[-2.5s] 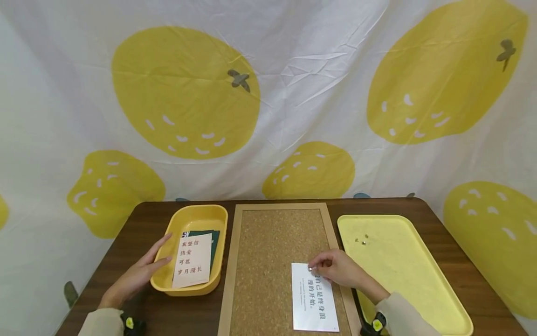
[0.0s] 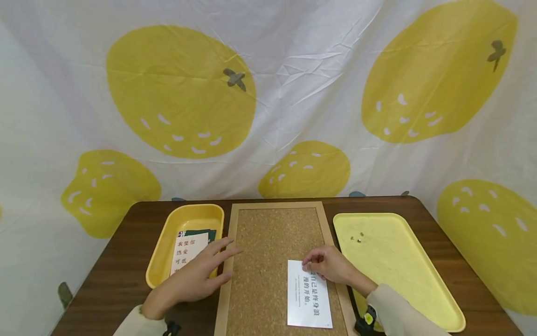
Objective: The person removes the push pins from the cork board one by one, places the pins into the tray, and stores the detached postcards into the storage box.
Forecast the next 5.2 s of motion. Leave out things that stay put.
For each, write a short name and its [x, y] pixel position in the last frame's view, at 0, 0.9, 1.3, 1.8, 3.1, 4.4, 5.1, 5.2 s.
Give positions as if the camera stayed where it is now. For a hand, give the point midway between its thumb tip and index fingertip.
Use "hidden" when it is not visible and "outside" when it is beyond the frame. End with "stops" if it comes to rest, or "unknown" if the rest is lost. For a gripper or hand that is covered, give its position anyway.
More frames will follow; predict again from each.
small metal push pin: [305, 266] [305, 266] [305, 266] [305, 266] [306, 264] [312, 254] [327, 245] [331, 244]
left hand: [244, 256] [276, 280] [285, 285] [294, 291] unknown
right hand: [304, 261] [304, 261] [306, 263] [306, 262] [307, 261] [313, 251] [329, 242] [331, 242]

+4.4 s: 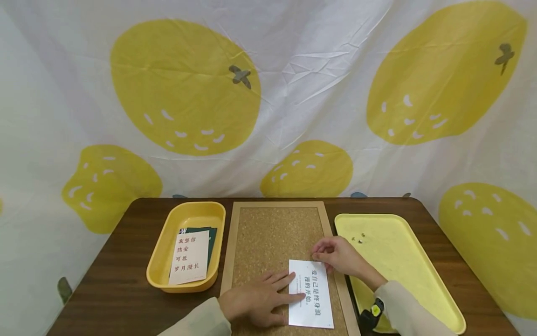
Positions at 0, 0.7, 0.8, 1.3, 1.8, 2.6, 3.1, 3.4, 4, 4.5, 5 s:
small metal push pin: [313, 254] [329, 245] [332, 244] [349, 245] [353, 245] [353, 248] [352, 249] [352, 249] hidden hidden hidden
right hand: [314, 251] [330, 242] [333, 242] [347, 241] [352, 242] [351, 245] [351, 244] [351, 244] [334, 242] [324, 248] [318, 254]

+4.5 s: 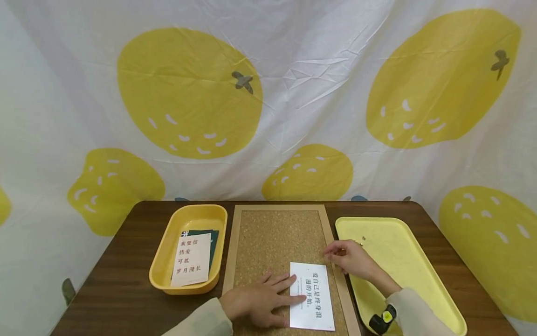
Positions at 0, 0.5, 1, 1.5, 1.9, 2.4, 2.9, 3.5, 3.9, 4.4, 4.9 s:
right hand: [324, 251] [319, 256] [319, 258] [319, 259] [319, 259] [319, 259] [317, 258] [315, 259] [315, 268] stops

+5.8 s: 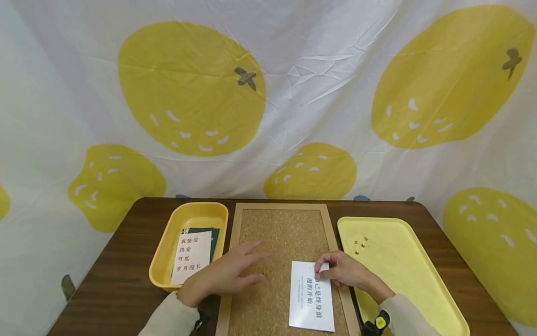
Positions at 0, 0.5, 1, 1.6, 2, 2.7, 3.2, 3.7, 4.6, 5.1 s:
left hand: [272, 259] [247, 244] [228, 238] [205, 234] [195, 233] [183, 232] [180, 232] [179, 235] [181, 237] unknown

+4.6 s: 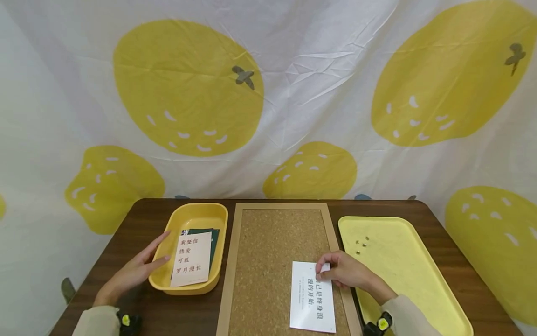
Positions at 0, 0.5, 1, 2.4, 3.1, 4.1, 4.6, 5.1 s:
white postcard with dark Chinese text: [312, 297] [312, 295] [310, 288] [295, 270] [280, 262] [249, 244] [236, 241] [224, 242]
right hand: [318, 270] [318, 268] [316, 261] [301, 244] [288, 237] [262, 220] [251, 218] [240, 219]

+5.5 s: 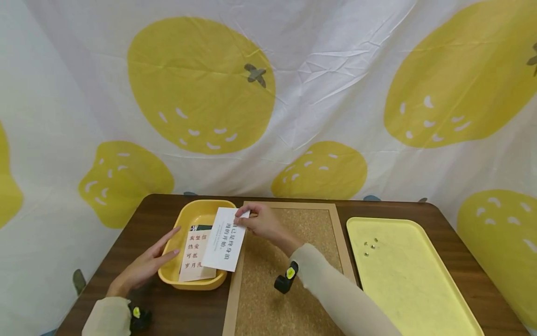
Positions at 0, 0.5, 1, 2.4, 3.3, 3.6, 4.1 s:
white postcard with dark Chinese text: [226, 239] [218, 241] [213, 243] [210, 247] [207, 247] stops
right hand: [241, 217] [233, 219] [227, 220] [222, 223] stops

